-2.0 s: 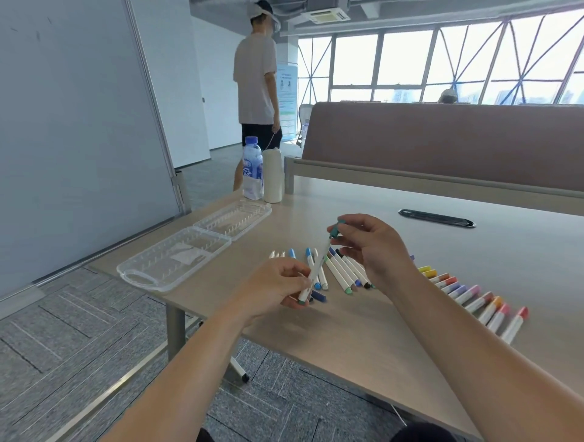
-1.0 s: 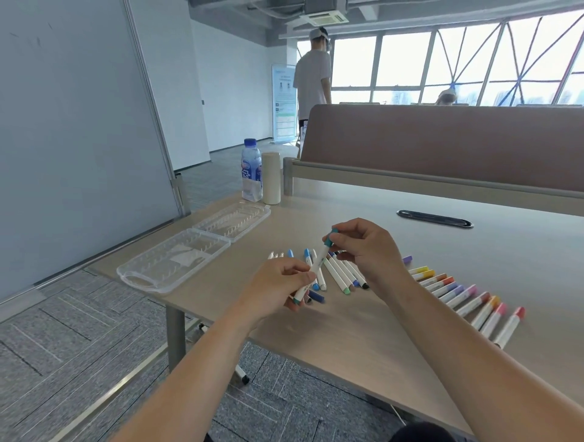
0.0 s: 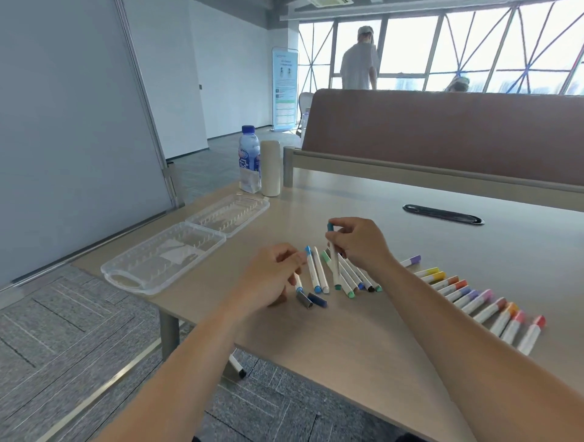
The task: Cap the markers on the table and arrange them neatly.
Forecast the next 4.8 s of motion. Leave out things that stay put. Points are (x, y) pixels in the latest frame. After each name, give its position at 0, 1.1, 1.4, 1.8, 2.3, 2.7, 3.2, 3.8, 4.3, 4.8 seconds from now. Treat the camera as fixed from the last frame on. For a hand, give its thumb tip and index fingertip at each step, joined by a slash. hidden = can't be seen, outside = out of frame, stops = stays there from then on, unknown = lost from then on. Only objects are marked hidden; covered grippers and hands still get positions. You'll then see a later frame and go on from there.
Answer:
brown marker: hidden (274, 270) (274, 272) (286, 257) (313, 244) (304, 259) (304, 276) (304, 272) (304, 259) (303, 270)
brown marker cap: hidden (274, 301) (274, 301) (274, 301) (275, 268) (276, 239) (279, 249) (285, 254) (293, 239) (297, 251)
left hand: (303, 249)/(304, 266) (251, 253)/(259, 263) (245, 256)/(251, 268) (270, 273)/(270, 276) (283, 291)/(276, 293) (271, 244)/(276, 241) (273, 249)/(280, 243) (280, 245)/(290, 249) (255, 261)/(257, 262) (281, 275)/(265, 277)
right hand: (329, 233)/(329, 221) (285, 264)/(294, 268) (276, 258)/(283, 255) (284, 255)/(296, 257) (317, 257)/(318, 262) (306, 266)/(308, 262) (304, 279)/(305, 278) (298, 267)/(298, 270) (306, 255)/(310, 260) (312, 255)/(308, 260)

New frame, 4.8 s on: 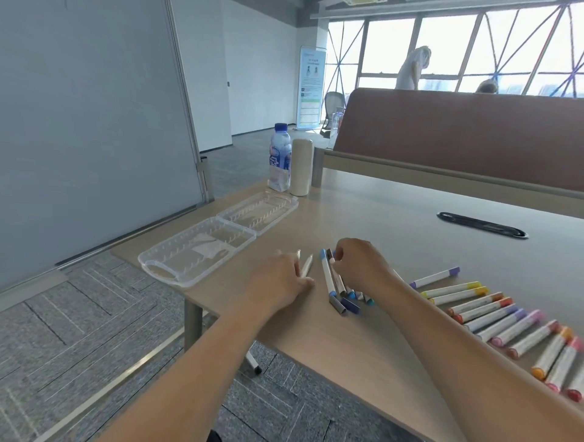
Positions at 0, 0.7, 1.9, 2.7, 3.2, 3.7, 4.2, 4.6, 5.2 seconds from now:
brown marker: (336, 273) (350, 280) stops
gray marker: (305, 270) (299, 254) (330, 279) (327, 268) (322, 276) stops
gray marker cap: (337, 305) hidden (348, 236) (336, 232) (317, 246) (326, 258) (326, 258) (326, 258) hidden
dark blue marker: (297, 260) (297, 260) (297, 260) (295, 262) (294, 263) (304, 261) (330, 269) (322, 265) (327, 269)
dark blue marker cap: (350, 305) (350, 305) (350, 305) (350, 305) (350, 305) (350, 305) (348, 301) (346, 297) (359, 259)
left hand: (312, 277)/(297, 278) (296, 259)/(296, 271) (326, 295)/(328, 287) (326, 276)/(331, 283) (298, 271)/(285, 268) (302, 265)/(305, 268) (330, 276)/(335, 275) (321, 271)/(324, 268) (326, 276)/(334, 274)
right hand: (345, 259)/(340, 263) (333, 305)/(348, 305) (356, 224)/(352, 217) (334, 239)/(336, 225) (311, 251)/(313, 242) (341, 264)/(344, 271) (355, 299)/(358, 301) (352, 300)/(351, 302) (368, 262)/(356, 256)

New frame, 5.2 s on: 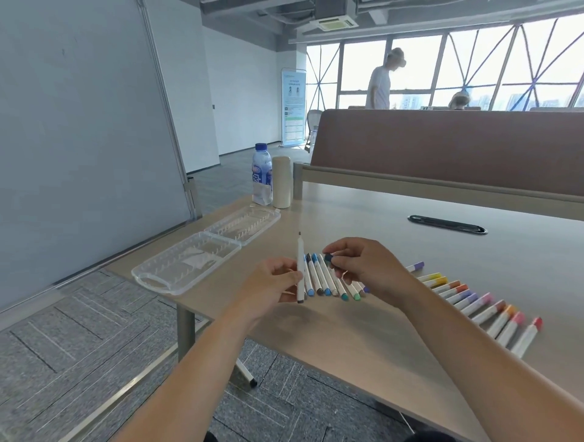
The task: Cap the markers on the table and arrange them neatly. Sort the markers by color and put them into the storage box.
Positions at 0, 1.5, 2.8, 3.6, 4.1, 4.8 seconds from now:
clear plastic storage box: (211, 246) (211, 246) (211, 246) (211, 241) (222, 215) (381, 272)
dark blue marker cap: (328, 258) (318, 241) hidden hidden (286, 252) (286, 252)
left hand: (301, 275)/(308, 272) (298, 266)/(307, 267) (242, 244)/(248, 244) (213, 252)/(218, 255) (197, 230)/(202, 233) (330, 287)/(333, 295)
right hand: (335, 259)/(325, 255) (324, 235)/(323, 235) (276, 244)/(276, 249) (258, 241)/(250, 238) (268, 215)/(265, 219) (443, 297)/(447, 313)

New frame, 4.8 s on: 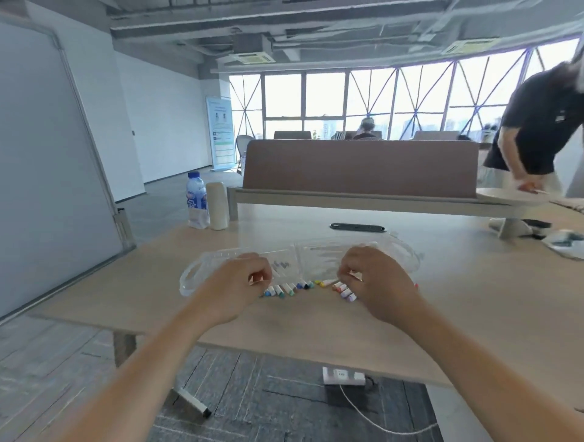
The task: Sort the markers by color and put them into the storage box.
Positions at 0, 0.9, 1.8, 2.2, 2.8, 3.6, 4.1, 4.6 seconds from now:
clear plastic storage box: (299, 262) (302, 347) (312, 316) stops
red-capped marker: (412, 295) (412, 295) (412, 295) (412, 295) (412, 295) (412, 295) (408, 293) (415, 278)
left hand: (265, 282)/(267, 287) (266, 368)/(266, 373) (279, 333)/(282, 337) (285, 329)/(287, 333) (306, 296)/(308, 298) (360, 264)/(362, 265) (367, 270)/(377, 275) (373, 269)/(380, 272)
right hand: (343, 274)/(345, 284) (345, 371)/(344, 378) (345, 337)/(345, 343) (349, 333)/(352, 342) (377, 305)/(381, 320) (404, 263)/(399, 268) (428, 294)/(414, 294) (422, 280)/(424, 282)

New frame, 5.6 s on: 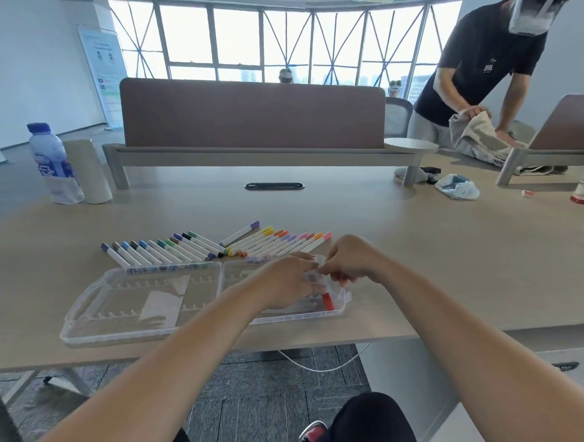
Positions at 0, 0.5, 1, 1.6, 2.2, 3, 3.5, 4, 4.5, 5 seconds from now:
orange-capped marker: (267, 242) (267, 242) (267, 242) (267, 242) (267, 242) (267, 242) (257, 248) (272, 221) (317, 286) (322, 292)
left hand: (326, 284)/(323, 261) (333, 292)/(326, 270) (332, 293)/(320, 274) (252, 236)/(257, 240) (249, 227)/(260, 231) (236, 221)/(248, 222) (230, 219)/(242, 220) (246, 222)/(253, 223) (299, 267)/(307, 255) (329, 294)/(313, 256)
right hand: (321, 271)/(332, 278) (317, 277)/(325, 280) (320, 277)/(326, 280) (311, 239)/(306, 243) (293, 231)/(292, 237) (270, 239)/(267, 242) (265, 238)/(257, 241) (276, 219)/(280, 219) (308, 269)/(318, 275) (312, 273)/(322, 279)

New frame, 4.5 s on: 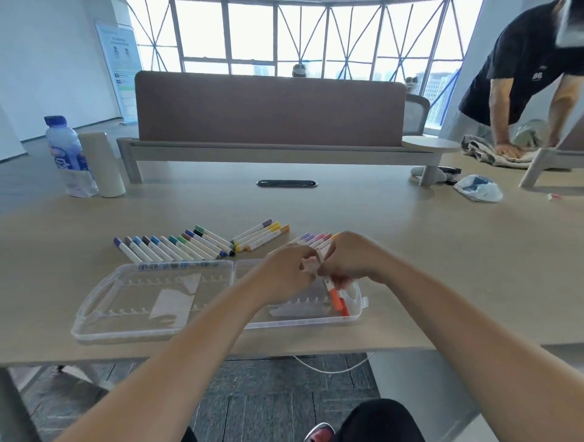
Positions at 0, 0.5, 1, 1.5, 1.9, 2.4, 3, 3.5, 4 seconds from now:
left hand: (314, 270)/(321, 257) (345, 299)/(327, 258) (344, 305)/(325, 258) (342, 297)/(330, 263) (300, 245)/(301, 240) (269, 218)/(281, 220) (262, 214)/(272, 216) (286, 228)/(296, 232) (293, 246)/(297, 241)
right hand: (322, 271)/(332, 278) (326, 276)/(336, 283) (324, 277)/(332, 283) (330, 280)/(333, 285) (333, 246)/(336, 255) (317, 234)/(311, 239) (320, 232)/(306, 240) (323, 253)/(328, 254) (313, 233)/(323, 245)

